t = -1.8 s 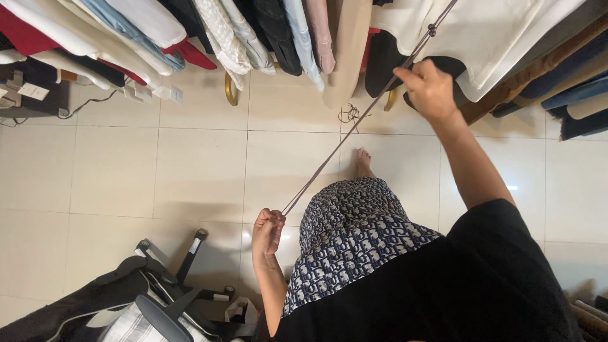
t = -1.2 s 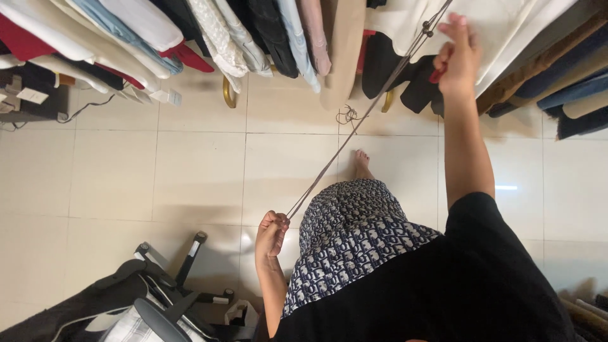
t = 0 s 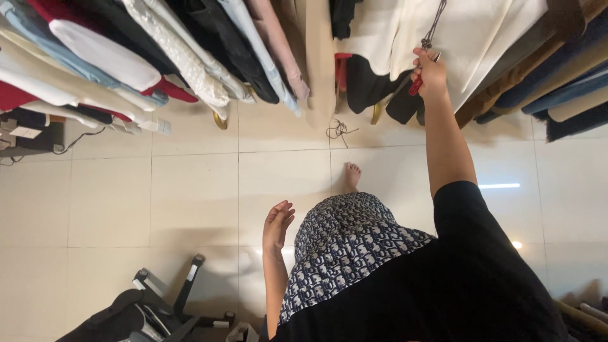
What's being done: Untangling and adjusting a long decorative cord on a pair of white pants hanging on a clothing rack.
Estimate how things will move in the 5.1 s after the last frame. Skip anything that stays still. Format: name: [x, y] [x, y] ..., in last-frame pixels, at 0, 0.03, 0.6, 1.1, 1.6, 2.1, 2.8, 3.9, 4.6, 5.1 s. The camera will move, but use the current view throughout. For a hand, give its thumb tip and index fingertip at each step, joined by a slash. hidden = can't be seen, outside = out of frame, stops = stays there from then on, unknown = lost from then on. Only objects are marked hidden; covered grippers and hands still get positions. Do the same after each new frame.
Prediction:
brown knotted cord belt: [427, 42] [429, 39] [438, 8] [440, 3] [439, 10] [434, 22] [449, 15] [447, 10] [448, 13] [441, 25]
small red-handled scissors: [416, 85] [417, 81] [419, 54] [418, 56] [415, 59] [419, 73] [424, 77] [427, 76] [425, 83] [425, 86]
left hand: [285, 208]/[287, 202] [286, 204]/[287, 199] [347, 107]/[345, 105] outside outside [426, 44]/[422, 38] [446, 29]/[445, 26] [454, 13]/[451, 22] [450, 16]/[451, 30] [438, 59]/[432, 51]
right hand: [422, 50]/[414, 51] [423, 47]/[415, 49] [427, 25]/[418, 26] [424, 27]/[416, 29] [421, 31]/[413, 33] [421, 48]/[414, 49] [426, 50]/[422, 57] [430, 49]/[421, 53] [426, 59]/[418, 70] [426, 61]/[422, 72]

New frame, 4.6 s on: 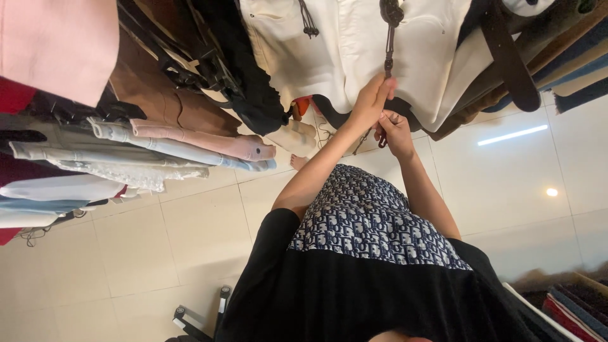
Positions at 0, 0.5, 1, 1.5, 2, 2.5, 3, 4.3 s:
brown knotted cord belt: [389, 66] [387, 74] [392, 75] [390, 76] [389, 81] [387, 80] [386, 81] [387, 59]
small red-handled scissors: [383, 138] [384, 141] [385, 145] [386, 146] [386, 149] [386, 149] [386, 149] [381, 117]
left hand: [388, 78]/[395, 88] [390, 114]/[385, 101] [391, 82]/[393, 81] [384, 108]/[387, 101] [385, 118]/[389, 117] [382, 121]/[378, 122] [384, 122]/[385, 115] [387, 85]/[377, 97]
right hand: [379, 112]/[373, 125] [379, 114]/[378, 127] [384, 118]/[375, 120] [385, 118]/[377, 125] [384, 122]/[380, 132] [385, 122]/[380, 126] [381, 123]/[378, 131] [375, 95]/[376, 104]

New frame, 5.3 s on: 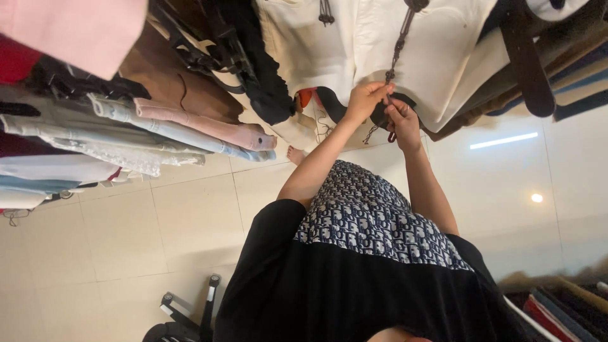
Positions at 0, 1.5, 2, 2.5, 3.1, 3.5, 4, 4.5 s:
brown knotted cord belt: [392, 68] [385, 78] [387, 80] [387, 82] [387, 73] [399, 81] [397, 80] [404, 64]
small red-handled scissors: [392, 132] hidden hidden hidden hidden [422, 128] [436, 134] [452, 140]
left hand: [392, 85]/[393, 85] [390, 90]/[388, 91] [388, 92]/[390, 98] [389, 93]/[389, 103] [398, 89]/[405, 93] [415, 102]/[419, 105] [416, 103]/[420, 107] [420, 122]/[438, 109]
right hand: [390, 105]/[387, 102] [375, 110]/[385, 109] [377, 107]/[383, 111] [380, 108]/[383, 115] [399, 110]/[407, 98] [411, 117]/[431, 108] [417, 114]/[418, 113] [437, 116]/[439, 119]

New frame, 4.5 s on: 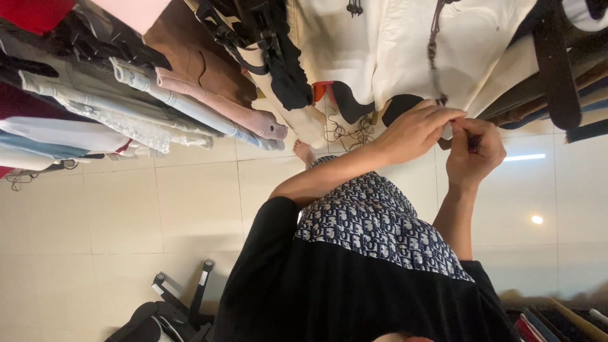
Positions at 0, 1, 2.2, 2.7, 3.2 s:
small red-handled scissors: [473, 147] [484, 115] [481, 118] hidden hidden
left hand: [442, 126]/[463, 115] [447, 99]/[451, 100] [451, 98]/[458, 94] [439, 93]/[442, 94] [441, 96]/[445, 95]
right hand: [460, 121]/[462, 125] [464, 98]/[467, 98] [465, 94]/[465, 98] [453, 93]/[454, 96] [456, 101]/[453, 109]

